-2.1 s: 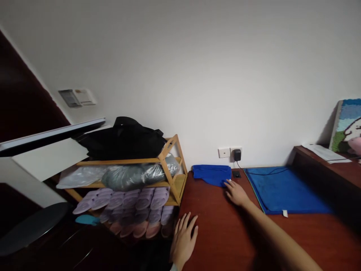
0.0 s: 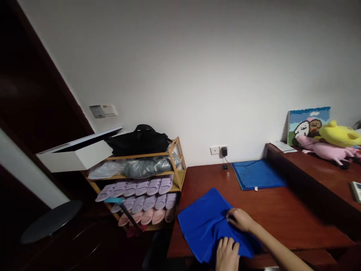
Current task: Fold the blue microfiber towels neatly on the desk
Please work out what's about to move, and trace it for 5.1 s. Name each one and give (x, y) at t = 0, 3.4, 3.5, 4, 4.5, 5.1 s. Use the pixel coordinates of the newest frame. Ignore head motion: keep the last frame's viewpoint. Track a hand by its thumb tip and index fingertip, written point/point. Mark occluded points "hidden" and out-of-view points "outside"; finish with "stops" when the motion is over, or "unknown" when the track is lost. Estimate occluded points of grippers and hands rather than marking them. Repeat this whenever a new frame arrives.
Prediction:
blue microfiber towel: (213, 225) (238, 218) (239, 215) (235, 214) stops
left hand: (239, 259)/(242, 249) (191, 208)/(193, 202) (192, 206)/(193, 199) (193, 205)/(191, 196) stops

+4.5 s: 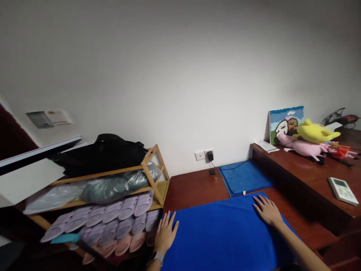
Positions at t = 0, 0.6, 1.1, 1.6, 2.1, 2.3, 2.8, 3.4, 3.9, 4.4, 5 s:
left hand: (176, 222)/(174, 212) (177, 223)/(172, 213) (177, 223)/(173, 213) (174, 221)/(173, 212) (173, 222)/(173, 213) (173, 222)/(173, 213) (173, 221)/(173, 212) (174, 222)/(170, 213) (173, 221)/(170, 212) (173, 220)/(169, 212) (178, 242)/(179, 226)
right hand: (255, 205)/(254, 197) (257, 201)/(257, 195) (203, 217)/(203, 206) (258, 201)/(257, 193) (245, 203)/(245, 194) (209, 213)/(210, 201) (252, 203)/(250, 195) (252, 201)/(252, 194) (203, 219)/(203, 207) (262, 201)/(261, 194) (197, 234)/(198, 219)

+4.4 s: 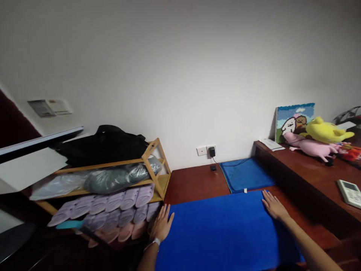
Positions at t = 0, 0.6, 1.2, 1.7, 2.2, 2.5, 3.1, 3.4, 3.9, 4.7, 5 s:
left hand: (172, 214)/(168, 205) (177, 235)/(178, 219) (180, 240)/(179, 224) (180, 240)/(179, 225) (179, 239)/(180, 224) (179, 240)/(179, 224) (173, 221)/(173, 213) (177, 213)/(175, 203) (175, 215)/(173, 205) stops
right hand: (262, 200)/(262, 192) (196, 229)/(197, 214) (266, 221)/(266, 210) (220, 231)/(220, 215) (234, 232)/(235, 217) (278, 222)/(280, 211) (225, 213)/(224, 201) (210, 211)/(209, 200) (266, 199)/(265, 192) (237, 206)/(236, 196) (268, 196)/(264, 190)

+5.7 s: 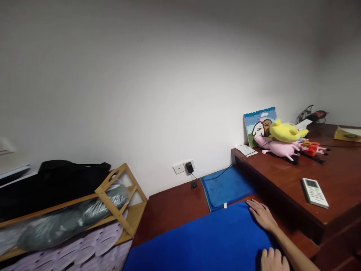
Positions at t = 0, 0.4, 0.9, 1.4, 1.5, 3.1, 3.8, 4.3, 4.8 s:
blue microfiber towel: (208, 245) (202, 265) outside outside outside outside outside outside outside
left hand: (290, 264)/(291, 264) outside outside outside outside unknown
right hand: (250, 208)/(245, 203) (250, 208)/(249, 207) (209, 201)/(208, 197) (126, 244)/(131, 240) (120, 255)/(125, 249) (126, 263)/(129, 263) (139, 237)/(149, 229) (164, 225)/(175, 214) (194, 265)/(203, 250)

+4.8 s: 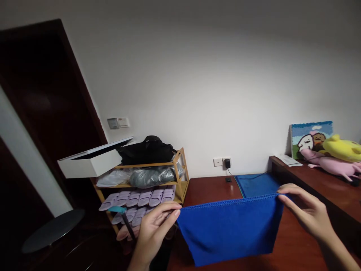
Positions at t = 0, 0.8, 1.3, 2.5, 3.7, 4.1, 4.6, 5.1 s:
blue microfiber towel: (231, 228) (222, 220) (219, 229) (219, 233) stops
left hand: (179, 208)/(179, 206) (210, 213)/(212, 208) (208, 240)/(207, 234) (233, 219)/(232, 210) (227, 213)/(225, 203) (220, 215)/(218, 207) (203, 212)/(200, 205) (227, 218)/(225, 209)
right hand: (278, 197)/(278, 196) (227, 225)/(228, 217) (240, 222)/(237, 211) (237, 214)/(238, 205) stops

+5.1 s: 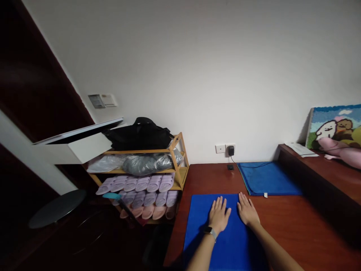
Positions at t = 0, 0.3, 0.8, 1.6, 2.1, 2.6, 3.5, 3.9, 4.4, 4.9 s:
left hand: (228, 208)/(225, 198) (203, 206)/(198, 197) (202, 206)/(198, 197) (219, 216)/(214, 204) (200, 215)/(195, 205) (236, 225)/(233, 210) (199, 224)/(193, 211) (213, 224)/(209, 209) (222, 239)/(217, 221) (199, 238)/(195, 220)
right hand: (238, 203)/(239, 194) (238, 202)/(239, 193) (241, 215)/(242, 204) (241, 215)/(242, 204) (242, 217)/(243, 206) (244, 227)/(243, 213) (245, 233)/(246, 219) (246, 242)/(246, 225) (246, 242)/(245, 225) (246, 247)/(246, 230)

